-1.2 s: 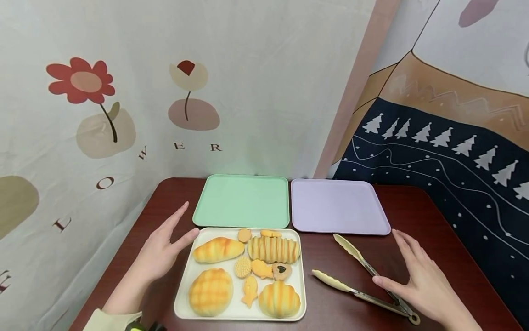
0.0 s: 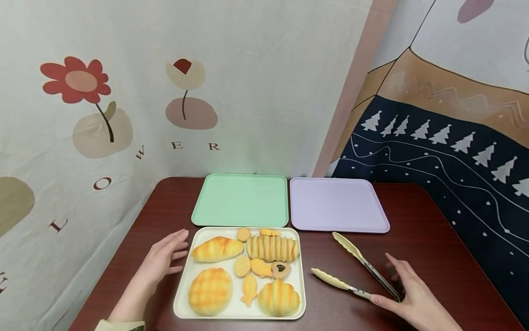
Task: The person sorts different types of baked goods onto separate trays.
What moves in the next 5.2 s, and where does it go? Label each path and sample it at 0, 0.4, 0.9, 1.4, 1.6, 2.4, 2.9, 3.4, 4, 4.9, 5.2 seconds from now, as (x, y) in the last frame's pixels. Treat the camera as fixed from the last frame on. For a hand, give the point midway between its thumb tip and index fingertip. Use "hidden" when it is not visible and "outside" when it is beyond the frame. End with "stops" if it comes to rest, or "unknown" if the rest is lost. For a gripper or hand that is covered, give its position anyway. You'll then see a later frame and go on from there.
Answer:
metal tongs with cream tips: (363, 277) (363, 277) (363, 278) (363, 278) (363, 277) (368, 268) (367, 264) (361, 262) (346, 261) (327, 260) (325, 260)
left hand: (178, 232) (182, 239) (183, 246) stops
right hand: (371, 275) (366, 280) (359, 286) (359, 286) (359, 285) (368, 276) (368, 272) (360, 266) (346, 266) (327, 267) (325, 268)

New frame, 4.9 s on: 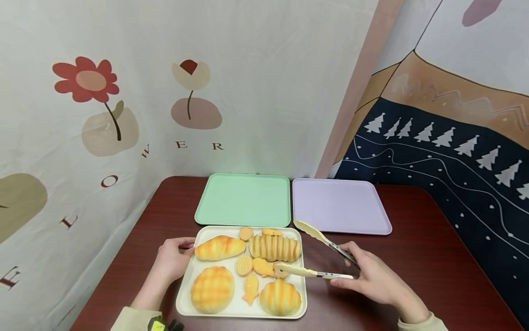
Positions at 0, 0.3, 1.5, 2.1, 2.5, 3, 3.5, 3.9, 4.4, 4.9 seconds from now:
metal tongs with cream tips: (328, 260) (326, 260) (319, 257) (319, 257) (320, 255) (321, 253) (321, 249) (319, 242) (317, 230) (312, 222)
ridged oblong bread roll: (275, 248) (275, 248) (275, 248) (276, 248) (276, 247) (276, 243) (275, 240) (273, 233) (271, 222) (267, 215)
right hand: (329, 267) (327, 268) (319, 264) (320, 264) (321, 263) (322, 260) (324, 258) (322, 251) (320, 239) (315, 230)

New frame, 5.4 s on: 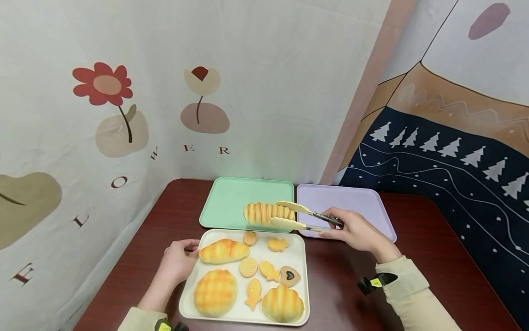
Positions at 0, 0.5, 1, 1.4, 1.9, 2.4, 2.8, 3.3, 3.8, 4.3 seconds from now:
metal tongs with cream tips: (312, 222) (309, 219) (305, 219) (304, 220) (303, 220) (308, 220) (312, 218) (320, 219) (324, 226) (321, 242)
right hand: (314, 229) (309, 226) (306, 226) (305, 227) (306, 227) (309, 226) (314, 224) (323, 226) (328, 233) (328, 250)

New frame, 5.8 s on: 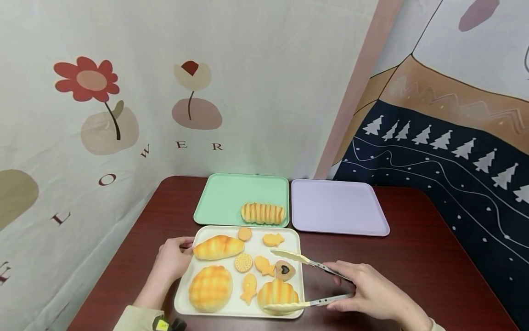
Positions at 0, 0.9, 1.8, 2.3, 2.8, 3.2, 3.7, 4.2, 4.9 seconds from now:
metal tongs with cream tips: (313, 282) (313, 292) (313, 295) (312, 285) (311, 269) (309, 251) (306, 232) (306, 217) (303, 200)
plump striped croissant: (278, 296) (278, 296) (278, 295) (277, 284) (275, 267) (274, 249) (274, 229) (277, 213) (274, 195)
right hand: (317, 288) (315, 298) (316, 300) (318, 292) (316, 277) (313, 258) (310, 239) (312, 222) (306, 204)

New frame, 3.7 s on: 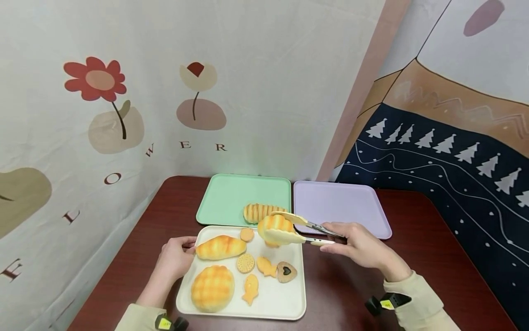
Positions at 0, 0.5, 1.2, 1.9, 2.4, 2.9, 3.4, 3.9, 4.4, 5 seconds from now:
metal tongs with cream tips: (308, 233) (308, 218) (306, 202) (299, 191) (299, 190) (298, 190) (296, 191) (297, 193) (301, 191) (303, 194)
plump striped croissant: (276, 229) (279, 214) (277, 196) (273, 187) (273, 186) (274, 186) (275, 190) stops
right hand: (312, 240) (314, 223) (308, 205) (300, 194) (297, 193) (297, 192) (298, 194) (298, 197) (301, 197) (302, 201)

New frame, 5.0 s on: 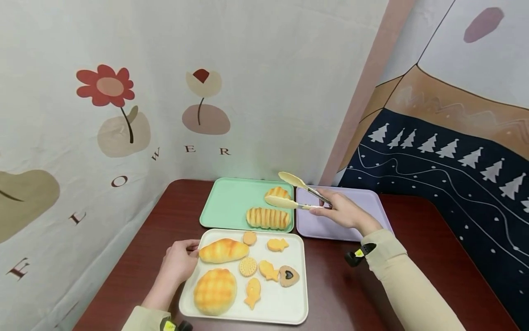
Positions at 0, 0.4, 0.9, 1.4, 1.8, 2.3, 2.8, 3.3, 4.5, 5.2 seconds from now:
metal tongs with cream tips: (305, 198) (301, 203) (282, 223) (277, 235) (271, 249) (269, 248) (263, 249) (261, 247) (262, 238) (266, 223)
tapered golden bread loaf: (223, 251) (223, 251) (223, 251) (223, 251) (223, 251) (223, 251) (223, 251) (224, 249) (225, 240) (225, 223)
right hand: (304, 205) (300, 207) (287, 229) (283, 241) (276, 251) (272, 251) (265, 251) (263, 250) (265, 240) (270, 228)

